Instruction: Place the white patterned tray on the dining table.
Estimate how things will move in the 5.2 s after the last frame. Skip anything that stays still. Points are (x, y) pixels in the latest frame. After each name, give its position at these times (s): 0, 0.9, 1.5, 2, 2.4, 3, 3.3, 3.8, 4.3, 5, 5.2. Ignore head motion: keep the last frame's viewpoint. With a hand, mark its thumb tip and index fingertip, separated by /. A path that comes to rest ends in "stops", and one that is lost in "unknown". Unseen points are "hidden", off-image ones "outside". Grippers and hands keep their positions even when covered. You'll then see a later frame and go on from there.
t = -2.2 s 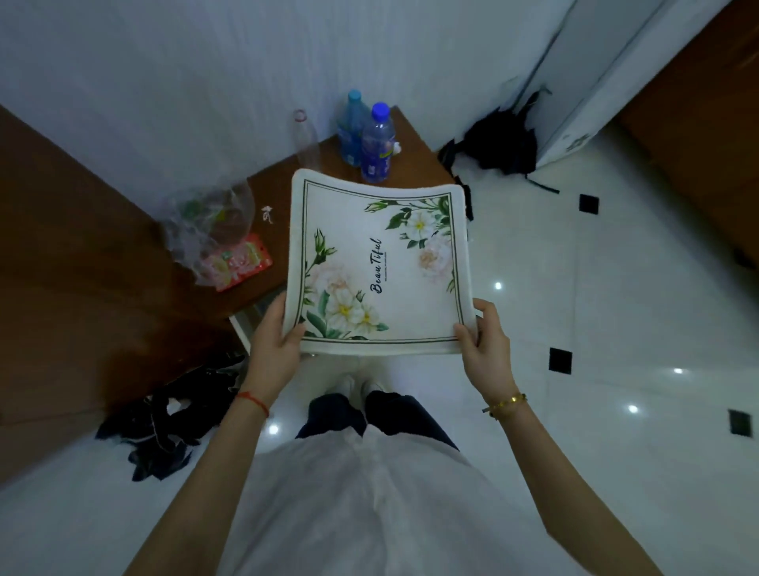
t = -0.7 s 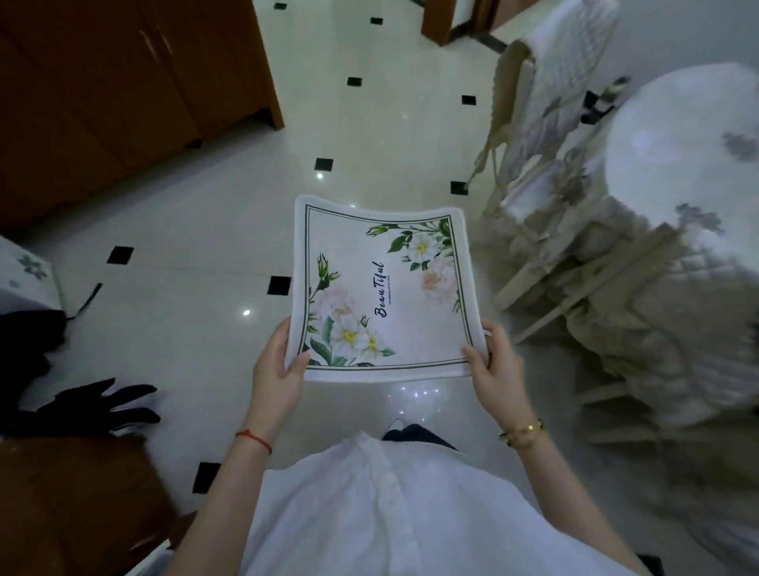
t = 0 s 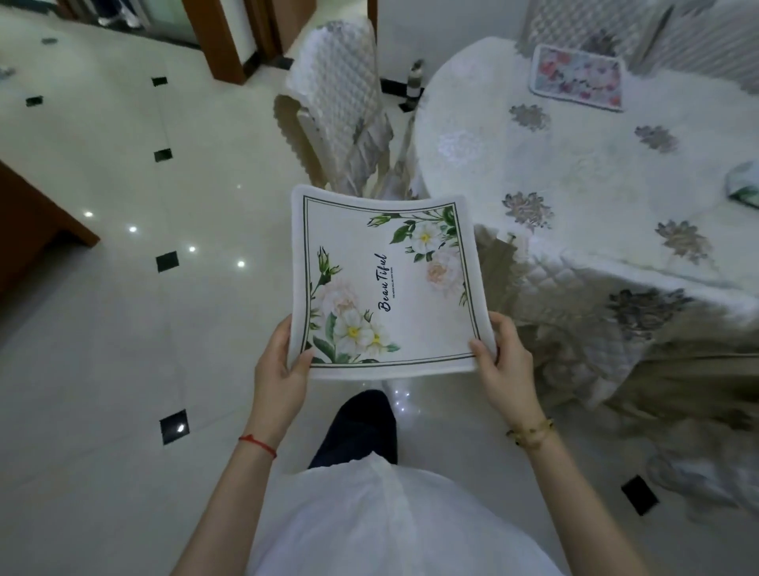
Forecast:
white floral tray with "Beautiful" lettering: (385, 284) (549, 163) (584, 190) (576, 198) (574, 200) (567, 211) (568, 210) (569, 207) (574, 201) stops
left hand: (311, 350)/(302, 314) (488, 172)/(502, 145) (542, 199)/(539, 180) (532, 208)/(520, 185) (556, 168)/(557, 153) (553, 162)/(547, 147) (545, 166)/(539, 149) (550, 187)/(545, 169) (553, 214)/(551, 194) (550, 223)/(548, 203) (538, 222)/(534, 200)
right hand: (474, 343)/(479, 319) (610, 209)/(622, 196) (645, 224)/(653, 217) (637, 244)/(652, 239) (613, 181)/(617, 168) (596, 175)/(602, 160) (621, 185)/(631, 171) (610, 201)/(615, 186) (592, 227)/(601, 207) (608, 239)/(613, 218) (634, 246)/(641, 224)

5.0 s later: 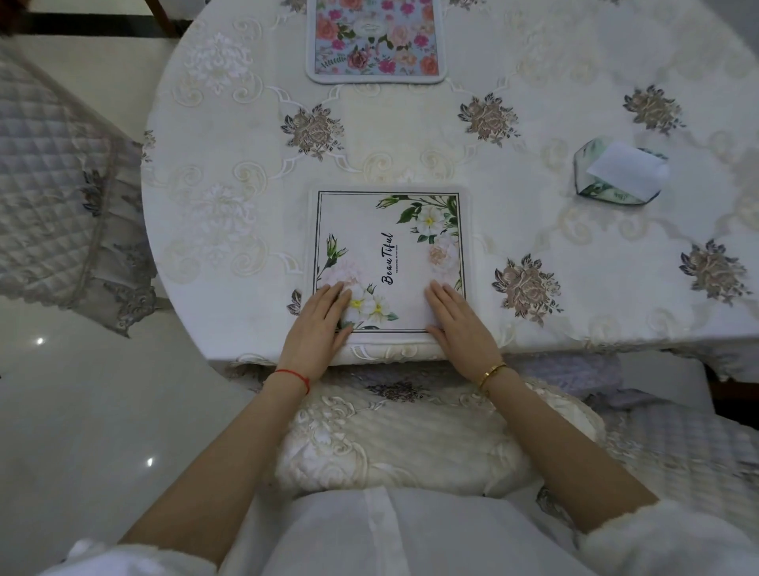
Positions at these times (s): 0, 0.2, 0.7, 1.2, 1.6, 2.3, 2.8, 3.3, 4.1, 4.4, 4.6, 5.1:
left hand: (350, 325)/(345, 290) (335, 327)/(326, 290) (358, 232)/(353, 201) (343, 218)/(326, 191) (366, 209)/(356, 178) (353, 266)/(344, 232) (355, 302)/(347, 266) (325, 324)/(314, 287) (335, 312)/(326, 275) (355, 250)/(349, 217) (362, 225)/(357, 194) (337, 232)/(325, 202)
right hand: (429, 325)/(433, 288) (463, 324)/(469, 287) (397, 227)/(401, 199) (435, 221)/(444, 195) (396, 211)/(402, 181) (415, 258)/(424, 224) (418, 306)/(428, 265) (457, 320)/(469, 281) (453, 300)/(462, 265) (405, 244)/(413, 212) (385, 224)/(390, 193) (442, 236)/(459, 206)

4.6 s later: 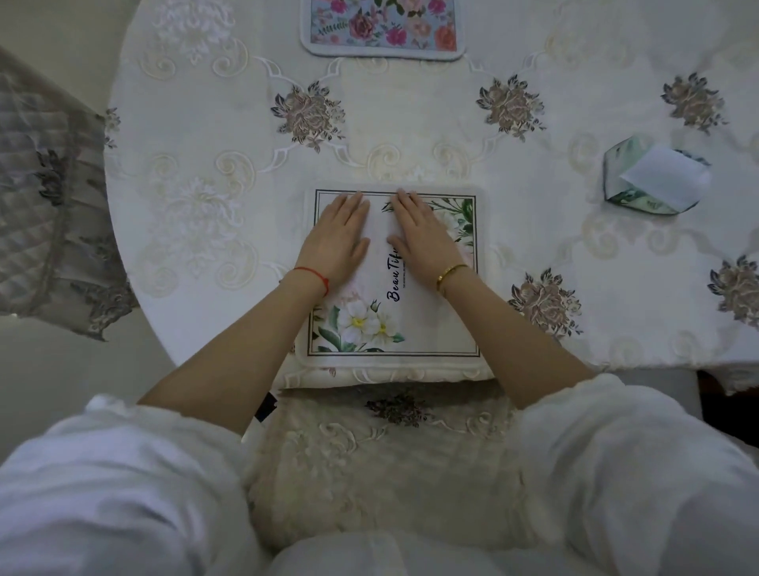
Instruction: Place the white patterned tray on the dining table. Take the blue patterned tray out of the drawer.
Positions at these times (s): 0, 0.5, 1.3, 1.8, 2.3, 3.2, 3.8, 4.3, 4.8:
left hand: (366, 234)/(361, 197) (338, 241)/(323, 205) (308, 350)/(299, 316) (200, 505)/(189, 475) outside outside outside outside outside
right hand: (392, 233)/(398, 196) (456, 248)/(476, 213) (477, 341)/(481, 305) (408, 394)/(401, 364) outside/(159, 569) outside outside outside outside

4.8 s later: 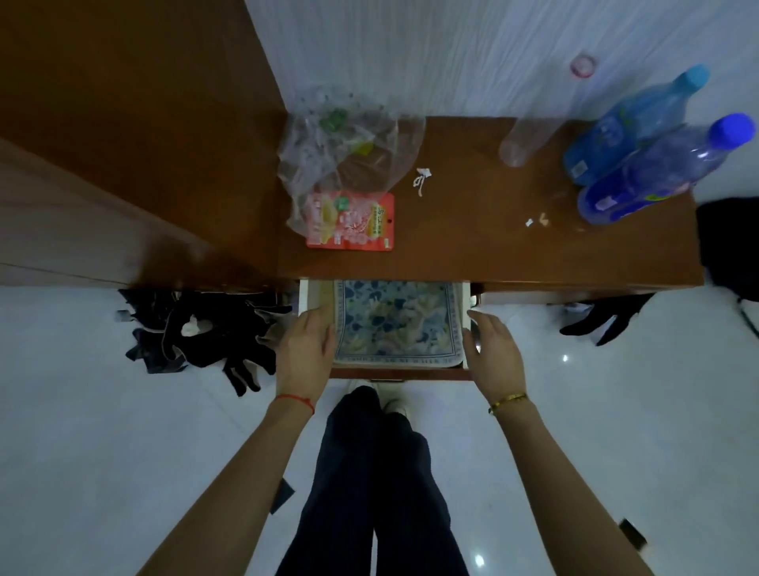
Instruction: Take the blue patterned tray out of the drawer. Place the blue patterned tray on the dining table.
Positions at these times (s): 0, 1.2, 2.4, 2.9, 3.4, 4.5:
blue floral tray with text border: (396, 314) (393, 319) outside outside outside hidden
left hand: (329, 329)/(327, 312) (338, 343)/(333, 323) outside/(464, 549) outside outside unknown
right hand: (467, 329)/(471, 312) (461, 344)/(462, 329) outside outside outside unknown

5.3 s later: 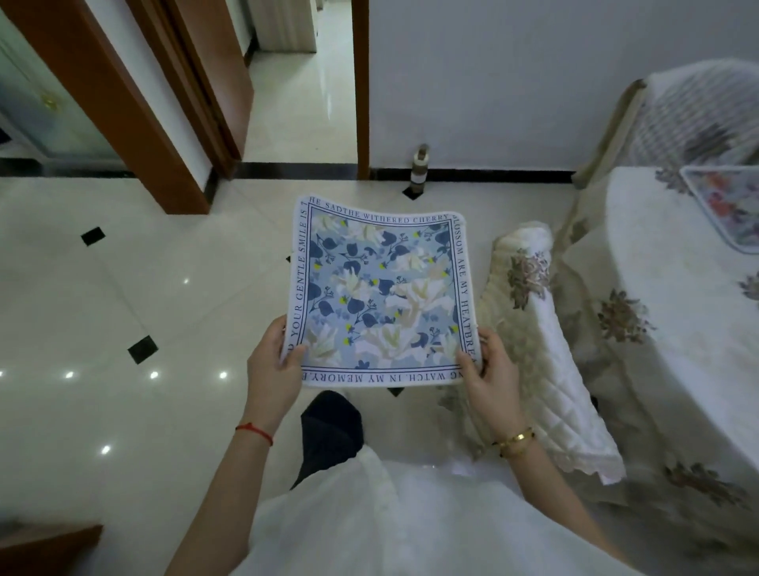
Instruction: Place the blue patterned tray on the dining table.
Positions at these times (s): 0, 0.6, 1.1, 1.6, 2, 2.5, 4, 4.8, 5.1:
blue floral tray with text border: (379, 296) (441, 164) (549, 137) (639, 185) (690, 246) (701, 307) (693, 309) stops
left hand: (300, 347)/(306, 316) (370, 153)/(384, 137) (487, 109)/(502, 98) (588, 139)/(610, 132) (644, 189)/(661, 187) (654, 248)/(670, 246) (733, 275)/(753, 271) (710, 280)/(731, 269) (693, 263)/(709, 252)
right hand: (460, 352)/(466, 331) (472, 210)/(484, 195) (565, 175)/(583, 166) (636, 214)/(655, 215) (685, 272)/(703, 276) (710, 346)/(729, 352) (741, 292)/outside (725, 303)/(754, 307) (740, 336)/outside

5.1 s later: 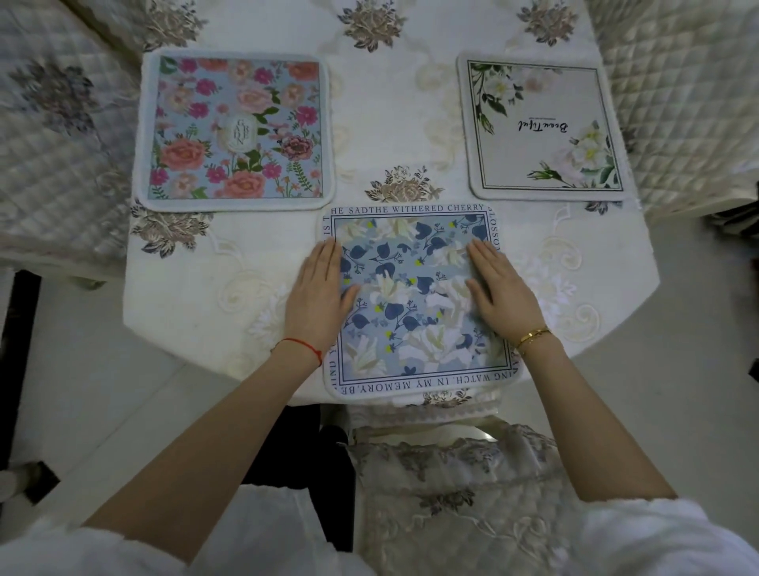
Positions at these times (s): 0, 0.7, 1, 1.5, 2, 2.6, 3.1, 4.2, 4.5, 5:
left hand: (357, 282)/(333, 243) (364, 347)/(348, 301) (366, 375)/(353, 330) (355, 386)/(343, 343) (382, 361)/(363, 316) (368, 281)/(361, 243) (377, 242)/(353, 207) (374, 379)/(364, 334) (350, 387)/(345, 343) (311, 422)/(320, 389)
right hand: (471, 277)/(474, 244) (473, 341)/(480, 303) (452, 365)/(462, 326) (476, 385)/(485, 349) (447, 341)/(454, 302) (445, 272)/(450, 238) (450, 238)/(454, 205) (445, 376)/(458, 338) (488, 385)/(497, 354) (476, 461)/(488, 434)

